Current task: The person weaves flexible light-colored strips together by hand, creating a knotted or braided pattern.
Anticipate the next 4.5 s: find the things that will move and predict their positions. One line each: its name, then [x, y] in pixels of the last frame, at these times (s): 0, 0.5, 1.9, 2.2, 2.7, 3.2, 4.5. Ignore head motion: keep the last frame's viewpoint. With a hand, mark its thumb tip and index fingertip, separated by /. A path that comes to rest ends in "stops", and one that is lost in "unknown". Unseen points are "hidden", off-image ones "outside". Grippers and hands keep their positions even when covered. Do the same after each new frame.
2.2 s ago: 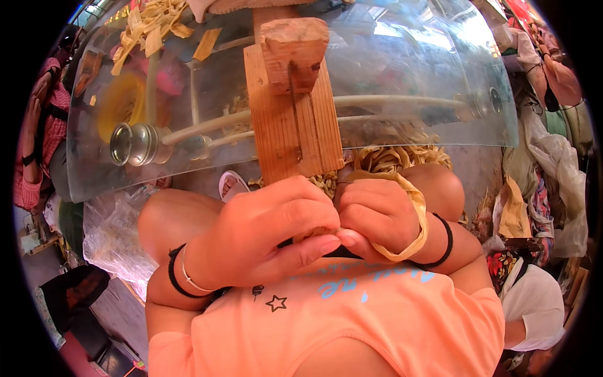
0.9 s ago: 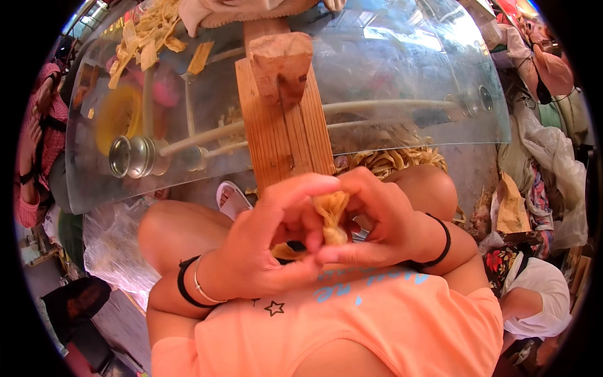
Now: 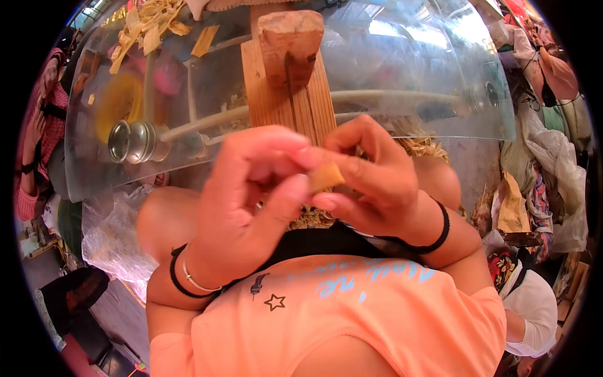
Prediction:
pale yellow flexible strip: [325, 178] [340, 235] [402, 172] [400, 189] [381, 186] [407, 194] [338, 208]
left hand: [293, 178]/[291, 132] [352, 229]/[350, 174] [344, 237]/[335, 235] [338, 230]/[341, 195] [332, 188]/[340, 177] [350, 228]/[339, 191] [322, 230]/[320, 205]
right hand: [316, 200]/[304, 147] [347, 253]/[353, 239] [369, 217]/[346, 200] [360, 241]/[341, 212] [340, 201]/[347, 182] [339, 213]/[355, 198] [349, 192]/[366, 228]

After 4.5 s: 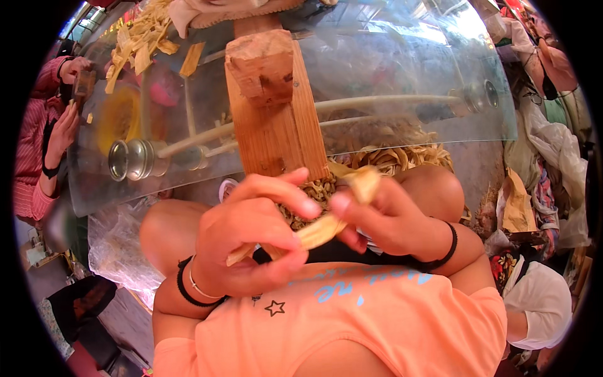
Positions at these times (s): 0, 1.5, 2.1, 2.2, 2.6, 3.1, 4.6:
pale yellow flexible strip: [325, 226] [313, 201] [335, 227] [327, 283] [364, 235] [397, 225] [358, 217]
left hand: [310, 248]/[302, 227] [284, 201]/[256, 128] [332, 246]/[332, 192] [353, 255]/[361, 226] [358, 277]/[337, 246] [338, 250]/[328, 238] [312, 232]/[322, 212]
right hand: [337, 209]/[357, 242] [298, 241]/[286, 164] [360, 225]/[357, 223] [352, 280]/[359, 274] [351, 278]/[364, 289] [352, 237]/[345, 228] [369, 185]/[359, 228]

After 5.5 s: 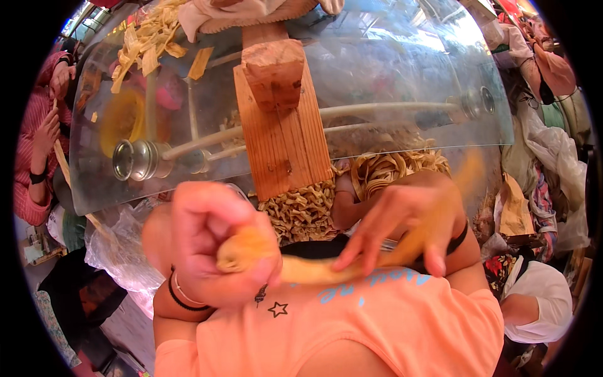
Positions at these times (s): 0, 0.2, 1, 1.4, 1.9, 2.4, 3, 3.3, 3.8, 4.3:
pale yellow flexible strip: [330, 271] [343, 241] [297, 173] [288, 148] [320, 198] [323, 223] [341, 196] [396, 202] [396, 223] [373, 233]
left hand: [273, 270]/[230, 209] [295, 266]/[276, 219] [288, 200]/[276, 171] [267, 148]/[262, 138] [283, 192]/[273, 131] [302, 241]/[312, 208] [333, 263]/[315, 222] [333, 237]/[322, 232] [325, 229]/[340, 200] [335, 239]/[325, 197]
right hand: [435, 275]/[376, 258] [471, 255]/[412, 230] [319, 157]/[324, 146] [298, 128]/[307, 118] [294, 231]/[276, 167] [347, 217]/[349, 219] [333, 249]/[333, 259] [342, 217]/[323, 219] [360, 251]/[354, 242] [331, 215]/[332, 200]

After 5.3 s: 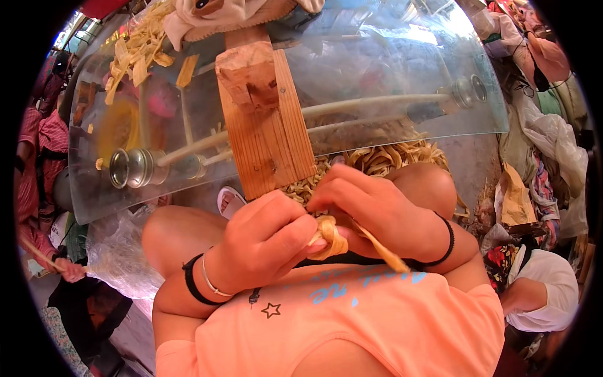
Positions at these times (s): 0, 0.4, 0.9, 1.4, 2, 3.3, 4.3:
pale yellow flexible strip: [344, 236] [343, 221] [336, 215] [332, 218] [355, 168] [332, 210] [331, 207]
left hand: [322, 239]/[310, 225] [270, 246]/[264, 218] [298, 233]/[303, 210] [295, 232]/[299, 221] [280, 219]/[269, 206] [322, 247]/[313, 235] [316, 228]/[306, 212]
right hand: [321, 233]/[329, 217] [364, 222]/[386, 216] [345, 213]/[361, 216] [342, 213]/[362, 221] [412, 128]/[376, 133] [321, 227]/[327, 208] [322, 203]/[331, 185]

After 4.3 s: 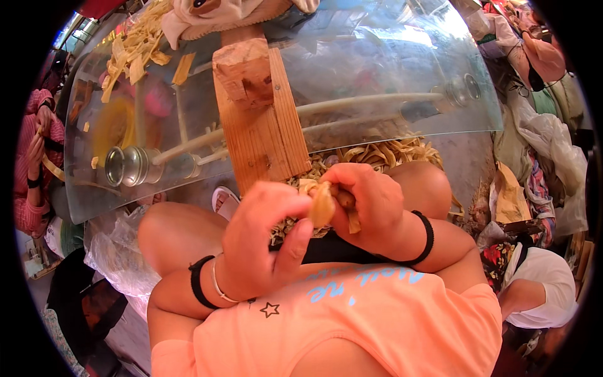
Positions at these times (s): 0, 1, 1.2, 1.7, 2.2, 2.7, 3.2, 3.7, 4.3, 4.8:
pale yellow flexible strip: [325, 203] [311, 237] [303, 227] [279, 175] [292, 137] hidden hidden hidden hidden hidden
left hand: [309, 223]/[300, 207] [275, 253]/[272, 245] [281, 254]/[282, 228] [242, 195]/[233, 180] [222, 165]/[215, 156] [193, 177]/[190, 159] [191, 194]/[190, 181] [175, 198]/[169, 178] [168, 190]/[165, 170] [166, 185]/[162, 168]
right hand: [316, 199]/[325, 180] [334, 242]/[350, 229] [332, 236]/[348, 226] [306, 176]/[315, 163] [308, 136]/[320, 127] [407, 134]/[405, 122] [492, 144]/[480, 142] [437, 129]/[444, 105] [431, 133]/[444, 106] [456, 139]/[461, 129]

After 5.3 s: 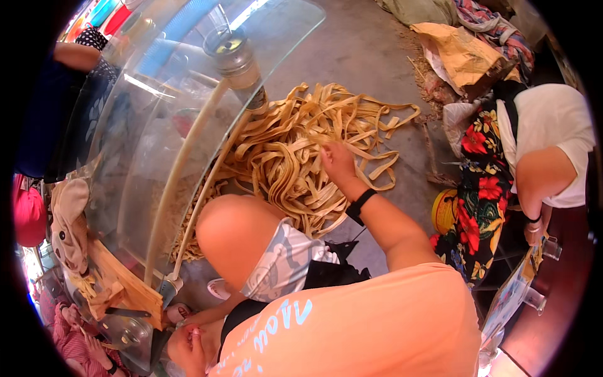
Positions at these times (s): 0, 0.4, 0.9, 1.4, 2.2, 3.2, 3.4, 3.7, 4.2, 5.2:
long pale yellow strip: hidden [278, 148] [293, 145] [128, 228] [202, 322] [201, 329] [200, 367] [162, 357] [149, 336] [151, 358]
left hand: [189, 328]/[190, 326] [201, 331]/[204, 329] [202, 328]/[205, 327] [199, 362]/[195, 352] outside/[157, 376] outside outside [189, 375]/[204, 371] [194, 362]/[202, 360] [160, 361]/[139, 353]
right hand: [319, 153]/[323, 145] [280, 148]/[287, 151] [300, 135]/[308, 140] unknown

